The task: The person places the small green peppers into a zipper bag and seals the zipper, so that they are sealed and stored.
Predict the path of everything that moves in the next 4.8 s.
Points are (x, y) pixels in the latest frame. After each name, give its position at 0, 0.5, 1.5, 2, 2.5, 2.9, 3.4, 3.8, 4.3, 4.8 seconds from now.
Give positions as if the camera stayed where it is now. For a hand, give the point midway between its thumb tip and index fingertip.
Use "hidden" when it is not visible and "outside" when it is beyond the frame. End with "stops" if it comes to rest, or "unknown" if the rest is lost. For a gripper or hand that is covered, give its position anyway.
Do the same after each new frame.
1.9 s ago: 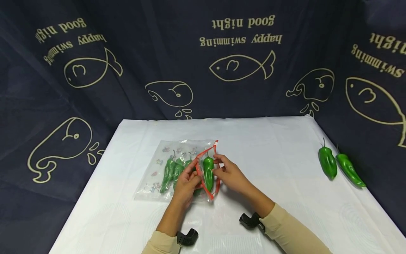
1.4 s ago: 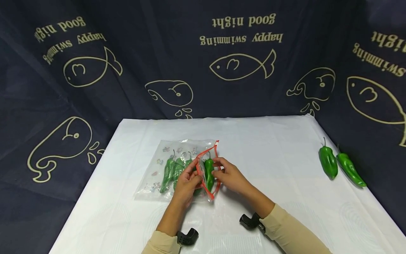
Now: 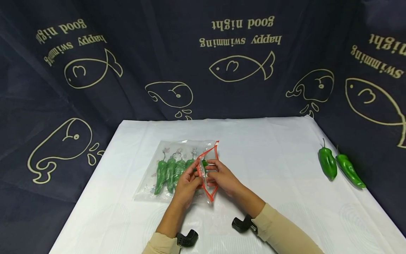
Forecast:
right hand: (208, 169) (209, 167) (246, 152) (280, 146) (317, 143) (333, 148) (334, 151) (331, 154) (335, 155) (334, 157)

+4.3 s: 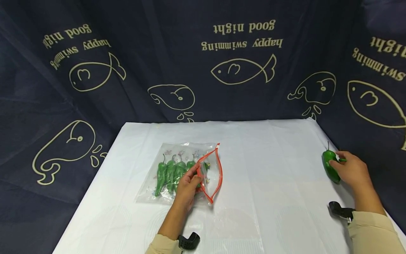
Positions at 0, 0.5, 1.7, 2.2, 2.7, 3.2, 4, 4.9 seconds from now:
small green pepper: (331, 166) (328, 165) (314, 161) (300, 155) (289, 154) (274, 154) (249, 158) (229, 164)
right hand: (338, 158) (337, 160) (320, 156) (305, 150) (293, 149) (278, 149) (252, 152) (232, 158)

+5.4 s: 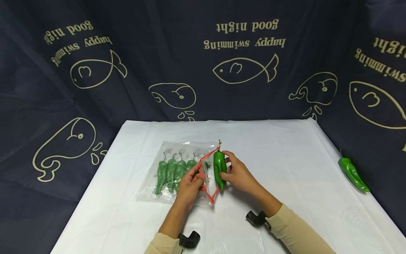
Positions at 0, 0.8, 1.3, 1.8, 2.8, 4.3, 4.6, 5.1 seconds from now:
small green pepper: (219, 169) (213, 174) (211, 175) (212, 176) (207, 172) stops
right hand: (222, 164) (215, 173) (215, 173) (216, 171) (212, 169) (286, 155) (310, 154) (339, 156)

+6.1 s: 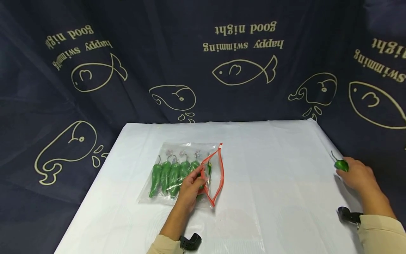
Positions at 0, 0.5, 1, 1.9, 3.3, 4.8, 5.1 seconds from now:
small green pepper: (348, 171) (345, 172) (334, 173) (262, 161) (216, 178) (213, 177) (213, 177)
left hand: (205, 173) (205, 173) (205, 173) (205, 173) (209, 174) (223, 170) (217, 147)
right hand: (347, 166) (345, 167) (332, 161) (264, 151) (216, 167) (226, 150) (223, 149)

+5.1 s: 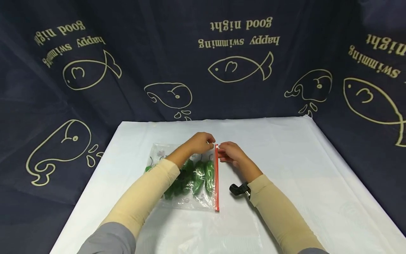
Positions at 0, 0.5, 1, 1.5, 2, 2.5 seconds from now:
left hand: (214, 145) (216, 143) (215, 146) (213, 142) (211, 139) (208, 136)
right hand: (220, 147) (217, 149) (215, 150) (214, 154) (213, 166) (214, 185)

